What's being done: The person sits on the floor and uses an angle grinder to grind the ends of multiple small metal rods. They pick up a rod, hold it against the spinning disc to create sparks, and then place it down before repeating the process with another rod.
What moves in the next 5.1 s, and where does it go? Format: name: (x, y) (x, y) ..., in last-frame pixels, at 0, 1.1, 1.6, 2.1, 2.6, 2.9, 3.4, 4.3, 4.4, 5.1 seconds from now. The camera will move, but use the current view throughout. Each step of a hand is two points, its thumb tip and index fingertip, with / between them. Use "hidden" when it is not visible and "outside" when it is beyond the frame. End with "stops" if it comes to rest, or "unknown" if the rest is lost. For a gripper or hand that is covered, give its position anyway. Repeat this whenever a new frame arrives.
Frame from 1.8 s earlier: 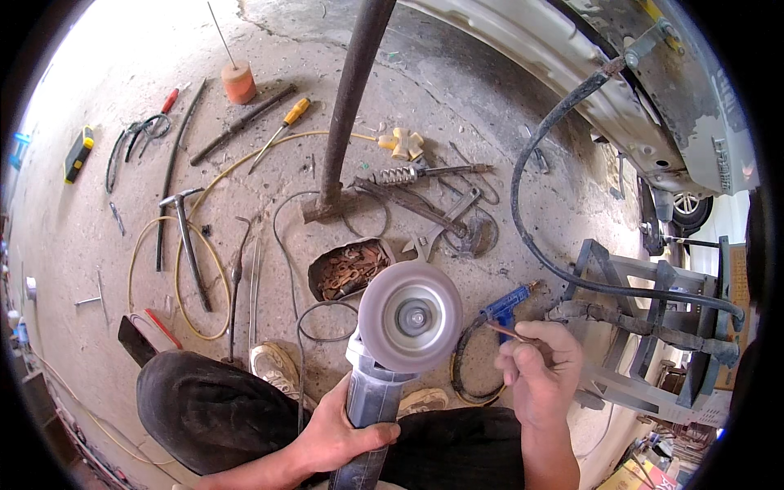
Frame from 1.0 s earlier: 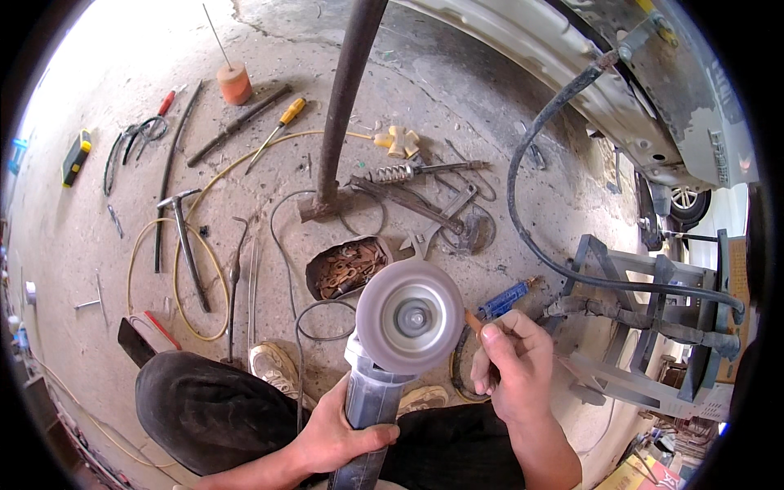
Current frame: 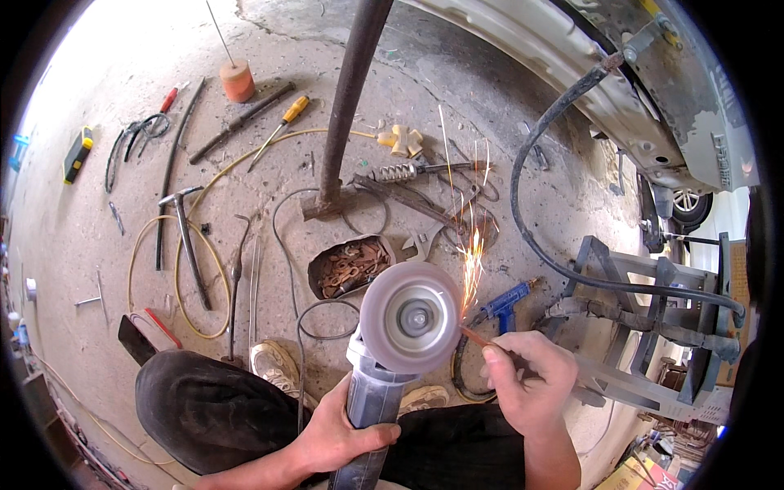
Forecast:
small copper-colored metal rod: (483, 342) (483, 331) (476, 335) (486, 332) (489, 332) (488, 333) (487, 331) (529, 335) (519, 341) (483, 330)
right hand: (489, 352)/(494, 346) (497, 337)/(495, 321) (486, 342)/(484, 326) (502, 339)/(504, 320) (504, 335)/(509, 321) (502, 333)/(508, 324) (502, 330)/(508, 324) (557, 336)/(547, 322) (549, 338)/(539, 326) (502, 335)/(507, 319)

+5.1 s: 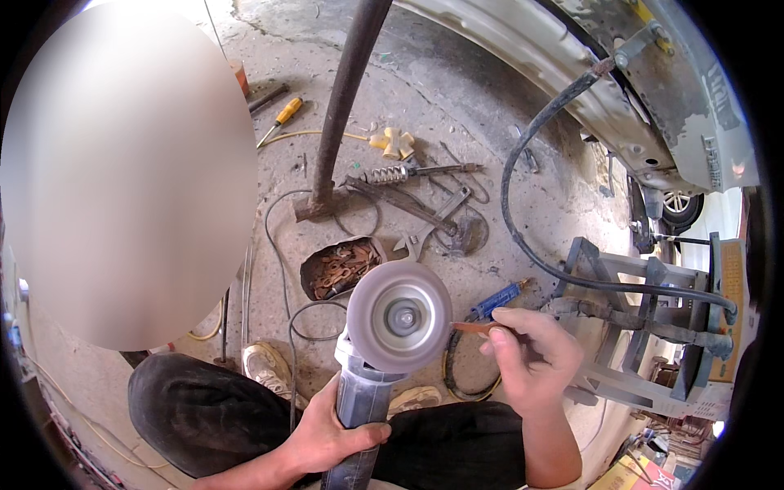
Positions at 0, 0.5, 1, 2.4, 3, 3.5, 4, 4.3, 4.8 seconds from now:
grey angle grinder: (377, 361) (325, 357) (271, 355) (335, 336) (372, 355) (316, 342) (223, 340) (219, 337) (283, 326)
small copper-colored metal rod: (477, 327) (427, 311) hidden hidden hidden hidden hidden hidden hidden
small copper-colored metal rod: hidden hidden hidden (557, 286) (522, 343) (447, 303) hidden hidden hidden
left hand: (390, 430)/(375, 383) (348, 422)/(339, 390) (299, 414)/(300, 390) (351, 394)/(359, 356) (382, 407)/(382, 380) (336, 400)/(339, 365) (245, 381)/(261, 364) (241, 379)/(257, 362) (304, 375)/(311, 356)
right hand: (495, 332)/(500, 316) (438, 304)/(437, 302) (390, 271)/(391, 268) (544, 276)/(537, 280) (525, 367)/(534, 338) (458, 306)/(456, 295) (360, 259)/(363, 253) (348, 275)/(351, 271) (399, 276)/(401, 262)

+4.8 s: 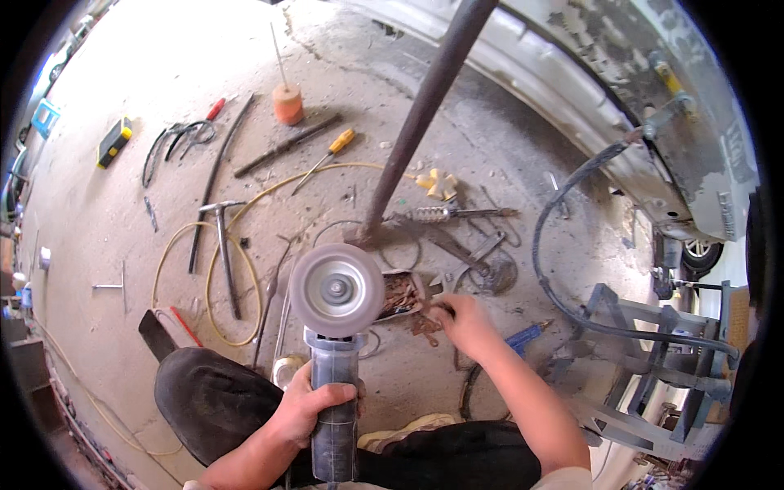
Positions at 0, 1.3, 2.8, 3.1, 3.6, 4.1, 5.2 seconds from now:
grey angle grinder: (334, 345) (418, 372) (417, 378) stops
small copper-colored metal rod: (437, 306) (498, 364) (492, 367) (491, 367) (505, 361) (501, 360) (494, 367)
left hand: (350, 390)/(354, 374) (427, 419)/(421, 395) (426, 427)/(418, 403) stops
right hand: (436, 310)/(439, 298) (511, 363)/(503, 377) (502, 366)/(499, 380) (503, 366)/(498, 381) (519, 377)/(520, 356) (513, 363)/(511, 360) (504, 370)/(504, 368)

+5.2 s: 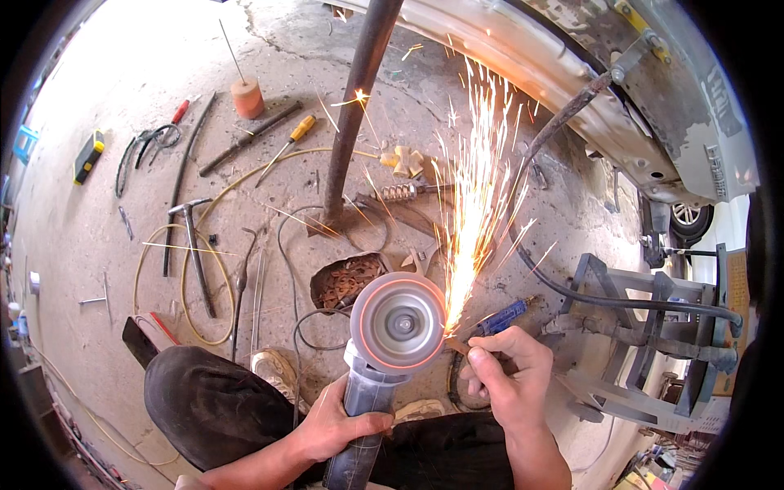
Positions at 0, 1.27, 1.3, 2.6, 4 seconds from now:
right hand: (474, 351)/(473, 349) (480, 360)/(489, 353) (480, 361)/(489, 353) (480, 365)/(490, 355) (480, 355)/(489, 344)

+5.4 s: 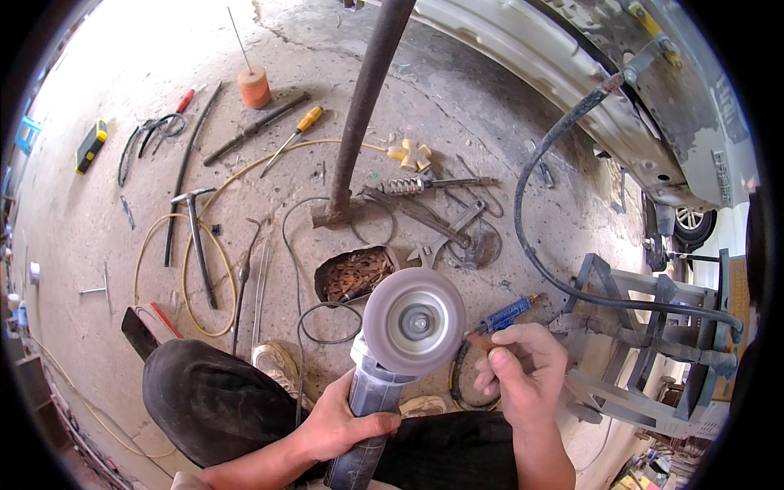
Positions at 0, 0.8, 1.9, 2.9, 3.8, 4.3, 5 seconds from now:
grey angle grinder: (390, 366) (387, 367) (389, 366) (387, 367) (386, 365) (385, 363) (357, 361)
small copper-colored metal rod: (484, 343) (472, 350) (478, 349) (478, 347) (492, 338) (472, 339) (460, 318)
left hand: (401, 419)/(391, 385) (398, 420)/(389, 390) (399, 419)/(390, 389) (400, 419)/(389, 387) (398, 417)/(388, 383) (397, 418)/(388, 384) (374, 414)/(367, 383)
right hand: (495, 351)/(496, 339) (484, 352)/(490, 349) (500, 352)/(505, 333) (491, 356)/(496, 345) (505, 351)/(510, 337) (492, 346)/(489, 341) (467, 321)/(467, 316)

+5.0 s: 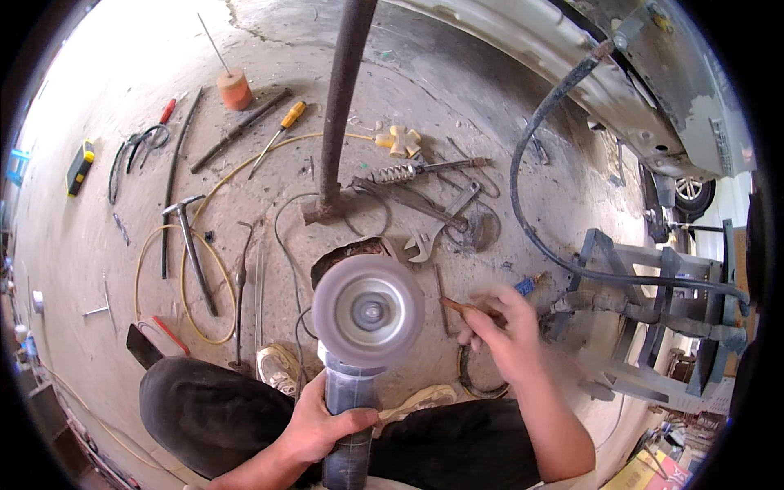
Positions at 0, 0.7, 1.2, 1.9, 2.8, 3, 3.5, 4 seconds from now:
grey angle grinder: (358, 360) (291, 362) (274, 361) (267, 363) (282, 364) (281, 364) (341, 352) (384, 365)
small copper-colored metal rod: hidden hidden hidden hidden (341, 283) (353, 277) (463, 313) (504, 348)
left hand: (378, 414)/(371, 381) (315, 410)/(317, 383) (297, 409)/(302, 382) (290, 411)/(297, 383) (305, 411)/(310, 384) (305, 410)/(310, 385) (359, 403)/(357, 376) (397, 418)/(389, 383)
right hand: (470, 310)/(469, 304) (417, 280)/(421, 276) (342, 281)/(341, 273) (331, 271)/(338, 266) (337, 276)/(341, 278) (348, 275)/(347, 277) (477, 310)/(464, 302) (521, 350)/(518, 355)

